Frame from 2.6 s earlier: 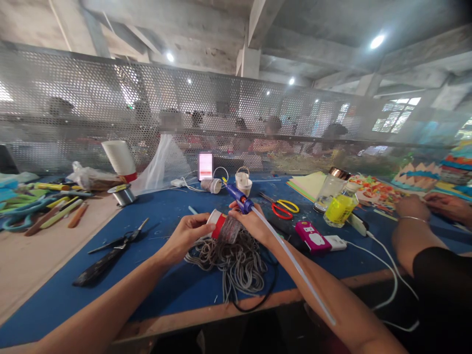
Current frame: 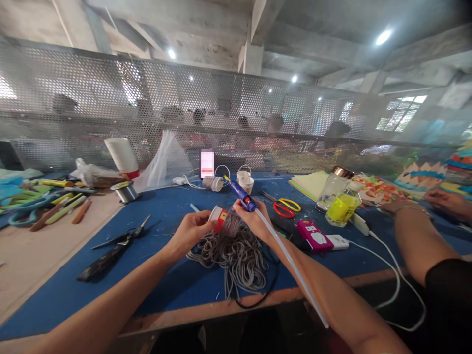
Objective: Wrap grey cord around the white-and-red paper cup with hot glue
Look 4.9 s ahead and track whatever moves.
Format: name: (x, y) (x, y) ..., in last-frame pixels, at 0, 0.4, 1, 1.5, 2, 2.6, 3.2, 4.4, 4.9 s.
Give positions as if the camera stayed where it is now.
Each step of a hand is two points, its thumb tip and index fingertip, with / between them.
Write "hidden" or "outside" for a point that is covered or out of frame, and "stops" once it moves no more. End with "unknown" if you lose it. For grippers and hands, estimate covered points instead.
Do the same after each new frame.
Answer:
white-and-red paper cup: (223, 222) (224, 222) (224, 223) (224, 223) (224, 223) (225, 224) (225, 224) (220, 215) (207, 201)
left hand: (222, 222)/(226, 220) (222, 222)/(225, 220) (222, 222)/(225, 221) (222, 222)/(225, 222) (221, 222)/(224, 223) (222, 222)/(225, 222) (222, 223)/(226, 221) (217, 217)/(221, 213) (207, 206)/(210, 202)
right hand: (237, 206)/(236, 209) (238, 206)/(236, 208) (238, 206)/(236, 208) (238, 206)/(237, 208) (238, 206)/(237, 209) (239, 206)/(237, 209) (238, 206)/(237, 209) (238, 204)/(236, 206) (230, 212)/(231, 212)

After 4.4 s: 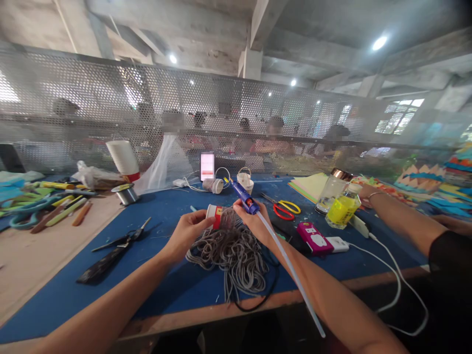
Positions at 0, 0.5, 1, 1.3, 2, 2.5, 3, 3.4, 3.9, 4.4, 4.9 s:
white-and-red paper cup: (220, 217) (207, 203) (201, 199) stops
blue hot glue gun: (246, 200) (239, 206) (229, 213) (229, 212) stops
left hand: (218, 219)/(221, 215) (208, 208)/(210, 204) (202, 205)/(204, 200) (202, 204)/(203, 200) (202, 205)/(203, 201) (202, 206)/(204, 202) (203, 207)/(205, 203) (204, 207)/(205, 204) (204, 208)/(205, 203) (205, 209)/(206, 204) (207, 210)/(207, 206)
right hand: (237, 206)/(236, 208) (230, 214)/(231, 214) (224, 222)/(227, 226) (224, 221)/(230, 229) (224, 220)/(232, 231) stops

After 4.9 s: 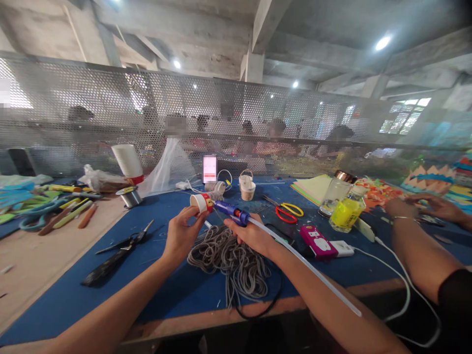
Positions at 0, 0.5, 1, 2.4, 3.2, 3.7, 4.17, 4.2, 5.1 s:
white-and-red paper cup: (204, 204) (204, 203) (204, 203) (213, 208) stops
left hand: (208, 213)/(209, 209) (209, 214)/(210, 210) (209, 213)/(210, 210) (212, 213)/(215, 209) (214, 216)/(216, 211) (214, 215)/(216, 210) (214, 214)/(216, 209) (214, 214)/(216, 209) (217, 218)/(219, 212)
right hand: (227, 221)/(235, 233) (228, 220)/(235, 232) (228, 220)/(235, 232) (225, 224)/(232, 220) stops

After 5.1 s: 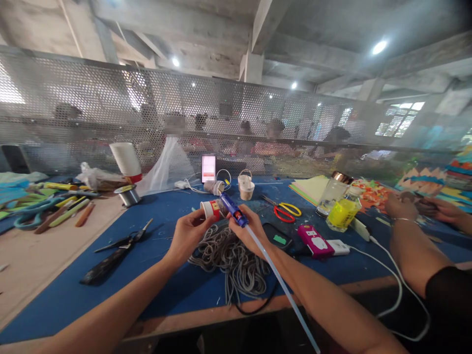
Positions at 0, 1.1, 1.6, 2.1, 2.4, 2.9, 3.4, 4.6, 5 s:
white-and-red paper cup: (214, 210) (217, 214) (219, 217) (223, 220) (224, 221) (224, 223) stops
blue hot glue gun: (234, 209) (238, 204) (244, 204) stops
left hand: (217, 217)/(218, 211) (217, 218)/(218, 217) (220, 222)/(222, 222) (223, 227)/(222, 229) (222, 228)/(223, 230) (223, 227)/(224, 230) stops
right hand: (233, 221)/(229, 218) (239, 215)/(238, 215) (241, 212)/(239, 211) (240, 211)/(240, 212) (239, 210)/(240, 213) (238, 210)/(242, 213) (237, 211)/(239, 213) stops

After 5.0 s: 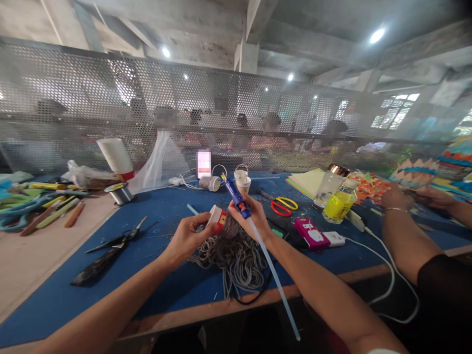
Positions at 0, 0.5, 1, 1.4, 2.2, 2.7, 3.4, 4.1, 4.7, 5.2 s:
white-and-red paper cup: (222, 221) (221, 221) (221, 222) (221, 223) (215, 208) (213, 210) (213, 204) (200, 197) (196, 194) (197, 194)
blue hot glue gun: (238, 199) (238, 198) (237, 196) (238, 197) (239, 195) (237, 196) (240, 197) (230, 203) (225, 208) (226, 209)
left hand: (219, 226)/(223, 225) (218, 226)/(223, 225) (219, 226)/(223, 228) (220, 227)/(223, 229) (210, 214)/(215, 209) (206, 208)/(210, 210) (210, 212)/(213, 208) (197, 202)/(200, 198) (194, 201)/(196, 196) (195, 202)/(197, 196)
right hand: (231, 208)/(233, 208) (231, 209)/(232, 208) (231, 210)/(232, 209) (230, 209)/(231, 208) (231, 203)/(229, 197) (227, 209)/(230, 199) (230, 208)/(235, 203) (224, 213)/(226, 210) (221, 218)/(224, 218) (222, 218)/(225, 220)

